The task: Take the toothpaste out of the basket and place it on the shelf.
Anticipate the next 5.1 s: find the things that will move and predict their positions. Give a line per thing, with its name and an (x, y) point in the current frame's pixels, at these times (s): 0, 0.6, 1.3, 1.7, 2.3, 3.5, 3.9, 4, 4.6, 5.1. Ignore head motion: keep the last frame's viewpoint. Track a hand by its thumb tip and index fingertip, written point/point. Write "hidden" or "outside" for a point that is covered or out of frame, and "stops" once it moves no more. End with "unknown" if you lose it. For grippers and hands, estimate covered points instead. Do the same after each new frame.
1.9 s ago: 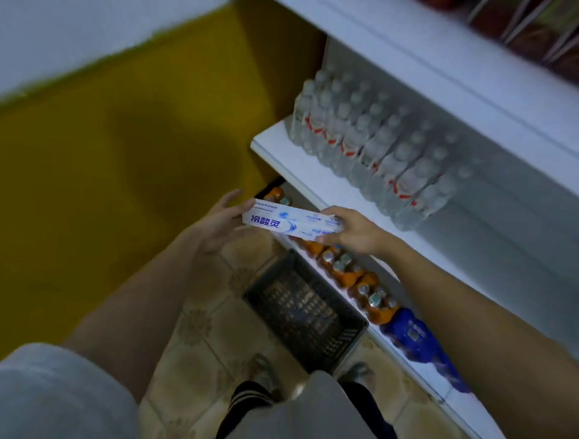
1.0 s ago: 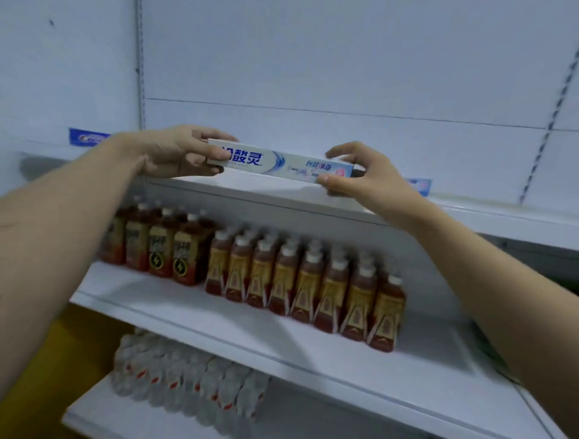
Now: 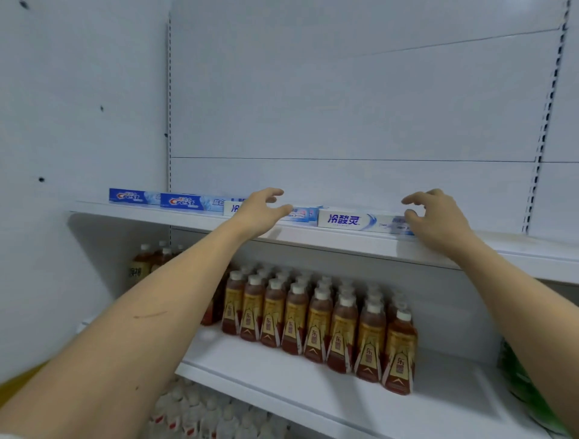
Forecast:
blue Crest toothpaste box: (135, 196) (135, 196) (135, 196) (135, 196) (130, 196) (176, 200) (183, 202) stops
left hand: (292, 204)/(284, 191) (84, 170)/(102, 181) outside/(34, 165) (48, 161)/(70, 174) (122, 195)/(131, 177) (171, 169)/(176, 181) (179, 181)/(173, 192) (178, 181)/(173, 193) (178, 182)/(175, 194) (174, 178)/(172, 189)
right hand: (409, 211)/(402, 201) (180, 169)/(195, 170) (97, 154)/(120, 171) (127, 172)/(144, 185) (152, 168)/(160, 165) (186, 189)/(211, 192) (201, 185)/(212, 194) (203, 185)/(213, 194) (206, 186)/(216, 193) (194, 186)/(211, 189)

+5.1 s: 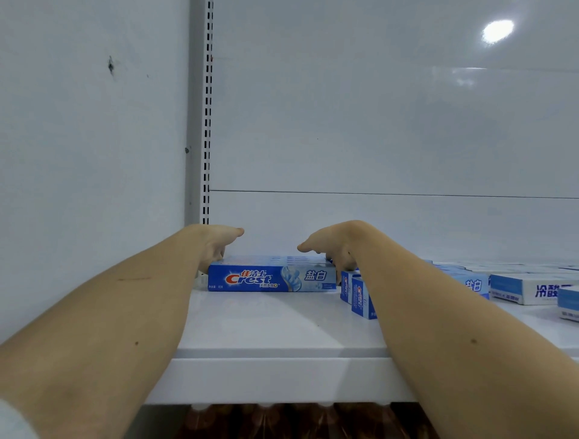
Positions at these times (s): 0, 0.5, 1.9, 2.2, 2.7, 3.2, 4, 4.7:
blue Crest toothpaste box: (369, 300) (369, 300) (401, 281) (403, 280) (388, 282) (388, 286) (390, 287) (393, 285)
left hand: (246, 232)/(223, 251) (316, 192)/(297, 198) (322, 234)/(280, 233) (301, 256)/(246, 272) (300, 250)/(247, 254) (339, 252)/(297, 267) (323, 291)/(311, 257) (359, 284)/(338, 253)
right hand: (302, 246)/(318, 248) (342, 207)/(340, 221) (416, 250)/(428, 258) (408, 259)/(425, 272) (408, 239)/(419, 246) (398, 244)/(412, 255) (399, 249)/(408, 256) (378, 237)/(378, 231)

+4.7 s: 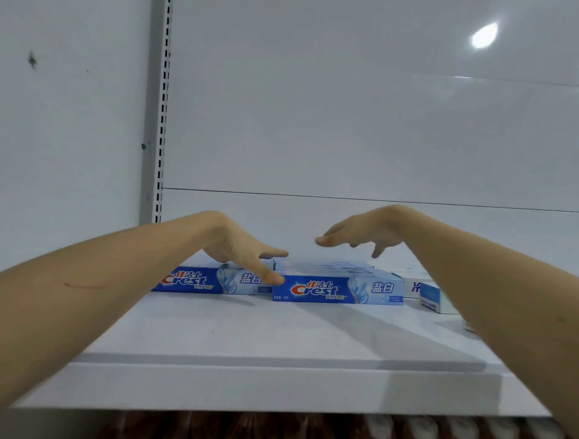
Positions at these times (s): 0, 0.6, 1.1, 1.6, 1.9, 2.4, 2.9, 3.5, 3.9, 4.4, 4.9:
left hand: (284, 289)/(284, 255) (294, 298)/(286, 259) (297, 296)/(299, 263) (263, 292)/(279, 268) (263, 293)/(279, 270) (254, 292)/(273, 263) (291, 286)/(294, 262) (262, 250)/(278, 256) (276, 260)/(283, 262) (277, 262)/(281, 267) (291, 283)/(297, 261)
right hand: (316, 242)/(326, 235) (355, 295)/(352, 267) (356, 290)/(345, 266) (291, 287)/(279, 255) (293, 284)/(278, 267) (298, 284)/(279, 267) (359, 297)/(350, 266) (320, 252)/(326, 253) (295, 260)/(287, 261) (299, 258)/(305, 265) (377, 290)/(359, 259)

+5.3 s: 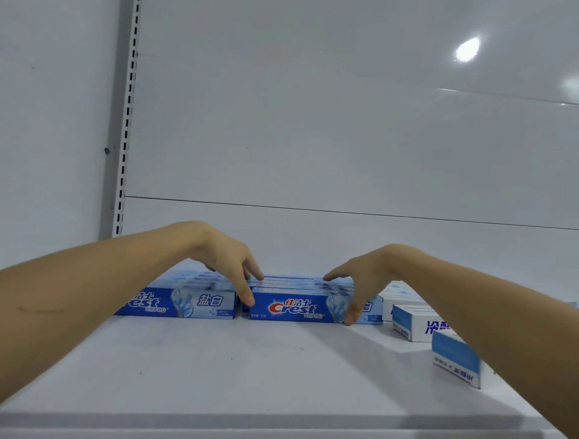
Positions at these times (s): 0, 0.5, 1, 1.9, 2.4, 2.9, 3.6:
blue Crest toothpaste box: (316, 307) (312, 307) (318, 307) (321, 306) (309, 307) (304, 307) (298, 307)
left hand: (253, 302)/(260, 277) (244, 256)/(224, 260) (239, 261)/(227, 289) (240, 261)/(227, 301) (242, 261)/(227, 304) (253, 314)/(265, 280) (285, 282)/(281, 252)
right hand: (346, 321)/(328, 276) (320, 291)/(342, 279) (325, 268)/(336, 268) (345, 273)/(350, 284) (344, 271)/(349, 287) (346, 288)/(345, 290) (335, 234)/(336, 239)

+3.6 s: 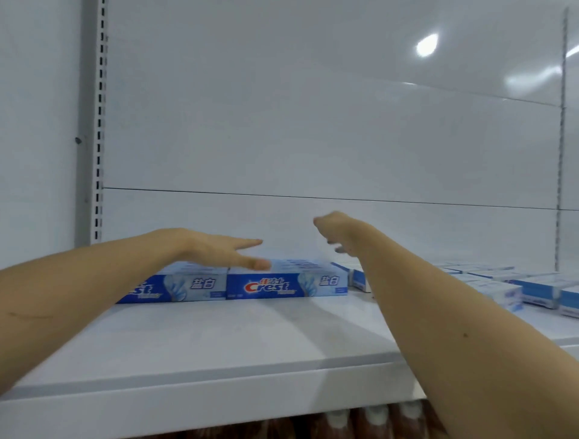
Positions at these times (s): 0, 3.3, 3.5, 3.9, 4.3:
white Lengsuanling toothpaste box: (484, 299) (403, 290) (404, 290) (406, 291) (409, 291)
right hand: (319, 217)/(319, 222) (405, 259)/(409, 266) unknown

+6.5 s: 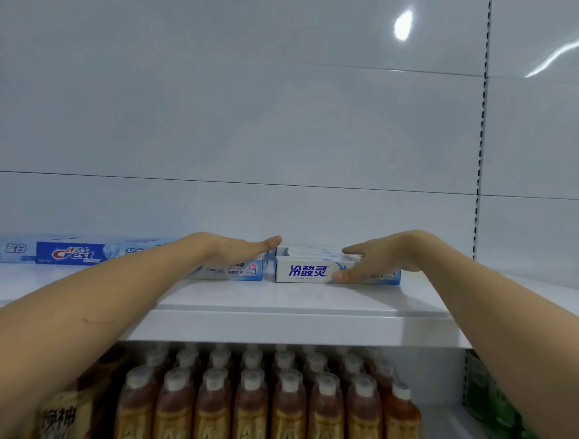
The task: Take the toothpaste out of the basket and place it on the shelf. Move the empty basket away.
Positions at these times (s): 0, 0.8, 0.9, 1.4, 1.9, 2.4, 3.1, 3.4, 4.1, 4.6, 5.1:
white Lengsuanling toothpaste box: (337, 271) (332, 271) (334, 272) (330, 270) (326, 268) (326, 268) hidden hidden hidden hidden hidden
left hand: (283, 236)/(266, 248) (288, 236)/(275, 256) (285, 239)/(273, 255) unknown
right hand: (328, 270)/(342, 251) (367, 236)/(383, 254) (362, 235)/(377, 250) unknown

